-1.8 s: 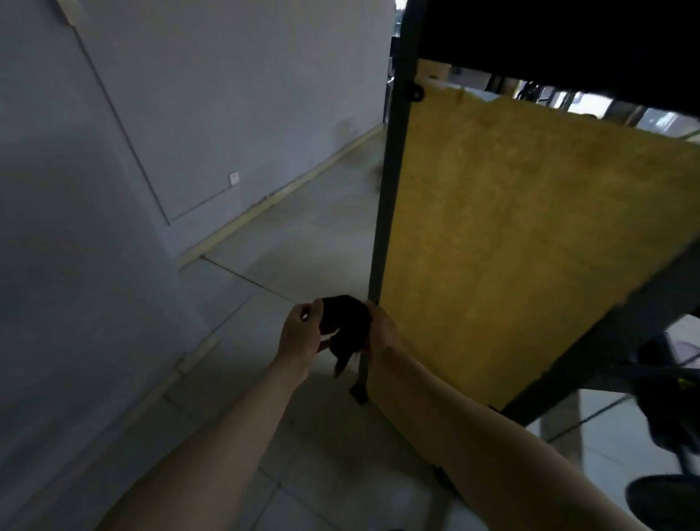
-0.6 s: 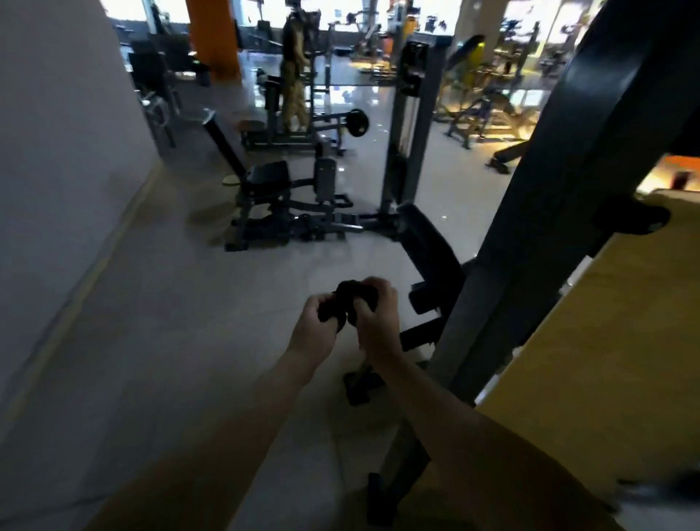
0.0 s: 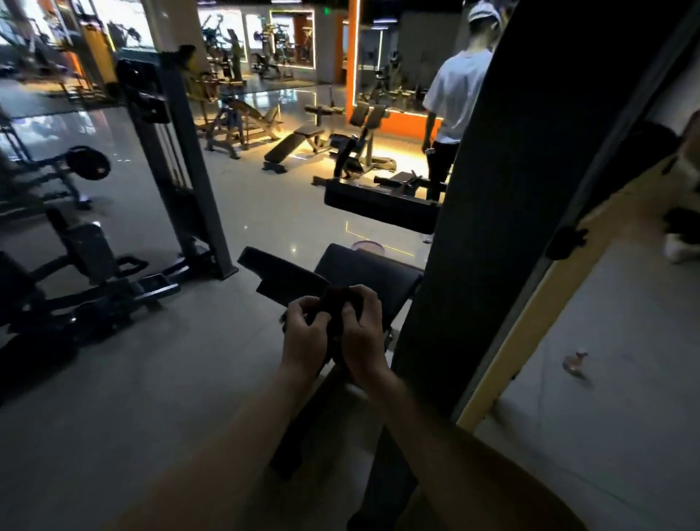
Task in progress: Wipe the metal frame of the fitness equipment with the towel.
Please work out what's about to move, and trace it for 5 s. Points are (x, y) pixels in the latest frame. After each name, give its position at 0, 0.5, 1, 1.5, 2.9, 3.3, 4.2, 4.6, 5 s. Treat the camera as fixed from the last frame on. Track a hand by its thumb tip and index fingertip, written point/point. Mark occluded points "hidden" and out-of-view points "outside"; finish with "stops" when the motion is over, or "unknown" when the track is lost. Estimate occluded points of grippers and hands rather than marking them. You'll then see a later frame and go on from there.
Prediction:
dark brown towel: (336, 309) (365, 309) (437, 334) (461, 343) (458, 279) (443, 323) outside outside outside
left hand: (324, 315)/(320, 302) (361, 303)/(371, 294) (415, 332)/(427, 313) (426, 336)/(434, 322) (415, 274)/(449, 300) (428, 246)/(452, 217) (513, 43)/outside outside outside
right hand: (345, 301)/(346, 287) (347, 322)/(359, 303) (434, 334)/(442, 319) (454, 335)/(477, 326) (452, 265)/(483, 273) (464, 307)/(481, 313) outside outside outside

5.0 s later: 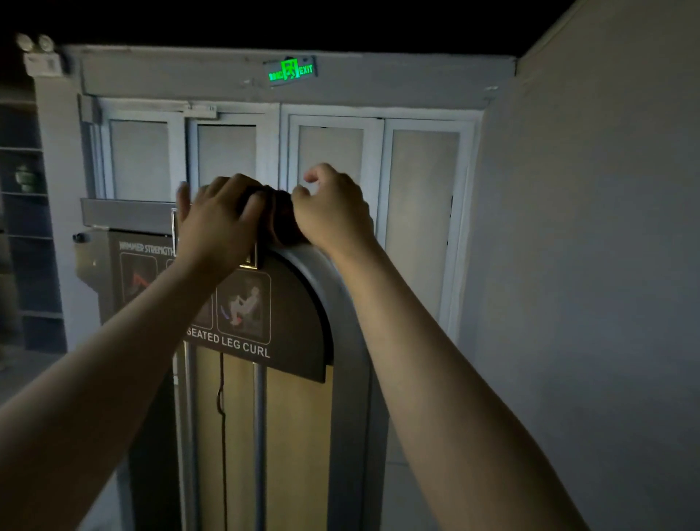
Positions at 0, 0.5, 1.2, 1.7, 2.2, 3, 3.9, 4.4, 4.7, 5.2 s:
dark brown towel: (278, 216) (205, 195) (132, 202) (86, 203) (123, 199) (142, 219) (271, 265) (286, 264) (324, 337) (313, 300)
left hand: (257, 192)/(260, 193) (227, 189)/(237, 211) (173, 196)/(183, 207) (115, 187)/(132, 210) (175, 181)/(171, 209) (223, 182)/(216, 218) (375, 273)/(367, 266) (380, 271)/(353, 262) (402, 366)/(391, 337) (393, 311)/(384, 299)
right hand: (299, 183)/(305, 173) (248, 182)/(265, 200) (188, 197)/(211, 207) (174, 210)/(186, 216) (175, 210)/(186, 212) (239, 207)/(258, 200) (331, 298)/(345, 285) (339, 332)/(361, 302) (358, 381)/(364, 365) (337, 437)/(361, 408)

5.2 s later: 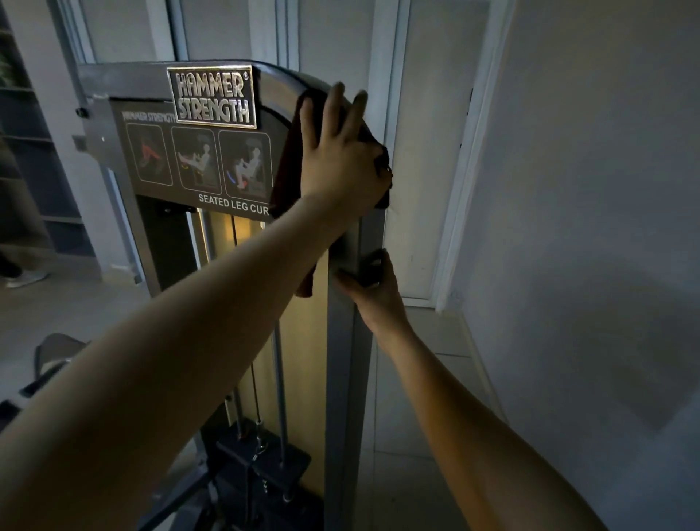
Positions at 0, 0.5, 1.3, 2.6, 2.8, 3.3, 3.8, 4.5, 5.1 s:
dark brown towel: (312, 159) (345, 265) (388, 213) (342, 130) (351, 164) (353, 182) (352, 267) (353, 234) (381, 235)
left hand: (385, 169)/(378, 161) (369, 305)/(379, 257) (376, 213)/(378, 181) (354, 235)/(349, 245) (352, 238)/(349, 248) (354, 264)/(352, 258) (351, 305)/(353, 286) (314, 285)/(316, 266) (346, 256)/(352, 252)
right hand: (334, 274)/(354, 257) (349, 319)/(362, 285) (387, 227)/(394, 213) (326, 121)/(321, 107) (342, 172)/(335, 165) (340, 182)/(341, 172) (331, 285)/(328, 268) (330, 256)/(317, 235) (388, 224)/(403, 184)

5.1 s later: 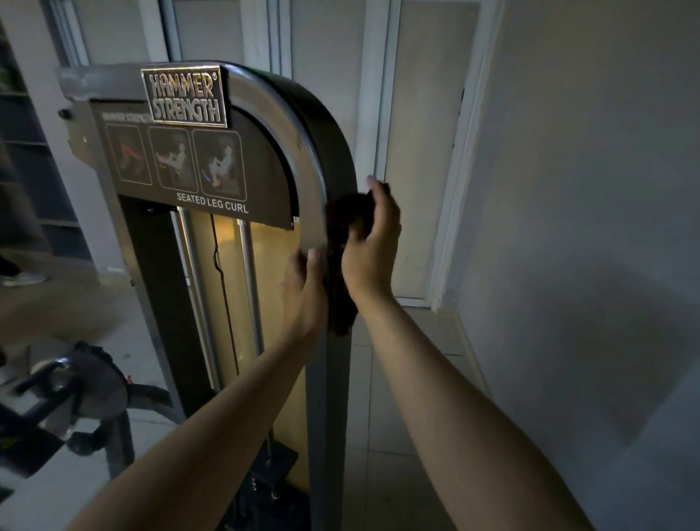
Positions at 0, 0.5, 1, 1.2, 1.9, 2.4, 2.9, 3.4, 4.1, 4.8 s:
dark brown towel: (350, 230) (345, 310) (336, 239) (334, 296) (334, 281) (329, 402) (333, 302) (331, 374) (329, 453) (308, 421)
left hand: (315, 251)/(324, 248) (320, 264)/(311, 245) (279, 275)/(307, 267) (288, 301)/(307, 297) (289, 345)/(311, 335) (296, 371)/(310, 361) (292, 376)/(310, 372) (292, 383)/(313, 378) (330, 453)/(321, 432) (328, 425)/(314, 419)
right hand: (356, 219)/(370, 180) (336, 300)/(346, 301) (311, 245)/(312, 233) (312, 302)/(316, 289) (305, 281)/(310, 271) (306, 408)/(308, 384) (309, 313)/(350, 278) (300, 387)/(348, 344) (321, 434)/(322, 427) (344, 377)/(339, 373)

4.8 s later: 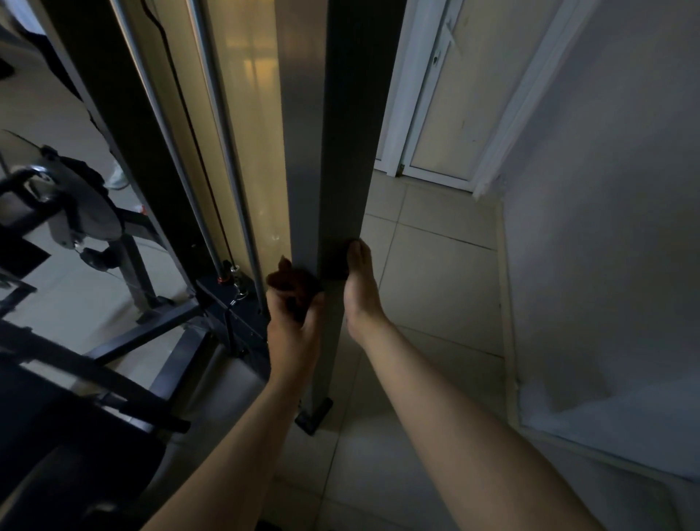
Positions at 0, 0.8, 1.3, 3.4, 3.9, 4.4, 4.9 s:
dark brown towel: (293, 288) (302, 318) (312, 364) hidden (317, 358) (313, 384) (337, 388)
left hand: (319, 297)/(301, 287) (322, 320)/(316, 309) (317, 364)/(312, 362) unknown
right hand: (352, 243)/(346, 237) (345, 283)/(340, 276) (345, 304)/(336, 300) (333, 355)/(329, 348) (331, 356)/(329, 349) (333, 365)/(332, 353) (342, 382)/(330, 371)

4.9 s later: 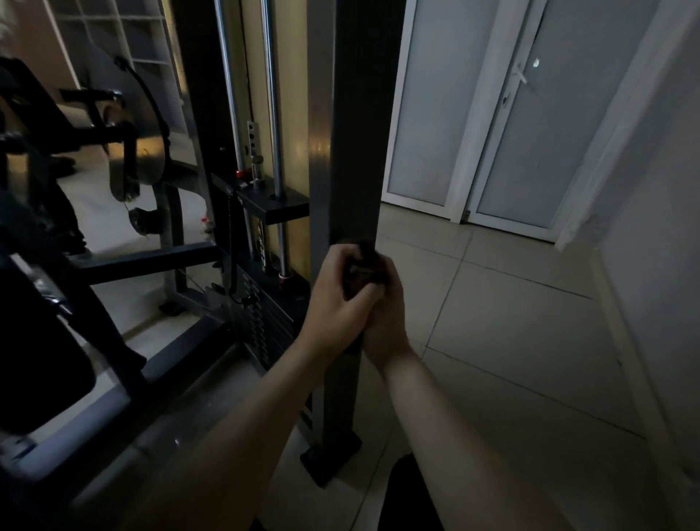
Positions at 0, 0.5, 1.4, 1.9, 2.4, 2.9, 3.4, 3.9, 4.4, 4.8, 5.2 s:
dark brown towel: (363, 272) (397, 176) (370, 231) (356, 336) (347, 390) (339, 406) (322, 362) (327, 407) (322, 436) (331, 441) (324, 431)
left hand: (376, 283)/(371, 260) (342, 244)/(320, 195) (331, 291)/(309, 263) (329, 310)/(308, 281) (331, 312)/(306, 284) (345, 408)/(331, 385) (332, 368)/(321, 348) (341, 405)/(311, 382) (335, 440)/(318, 423) (333, 439)/(317, 427) (322, 417)/(308, 419)
right hand: (373, 262)/(357, 259) (428, 164)/(426, 154) (379, 220)/(384, 198) (362, 325)/(356, 319) (362, 380)/(349, 382) (340, 383)/(329, 391) (356, 351)/(353, 351) (359, 376)/(350, 372) (353, 398)/(346, 392) (351, 422)/(343, 427) (330, 425)/(323, 422)

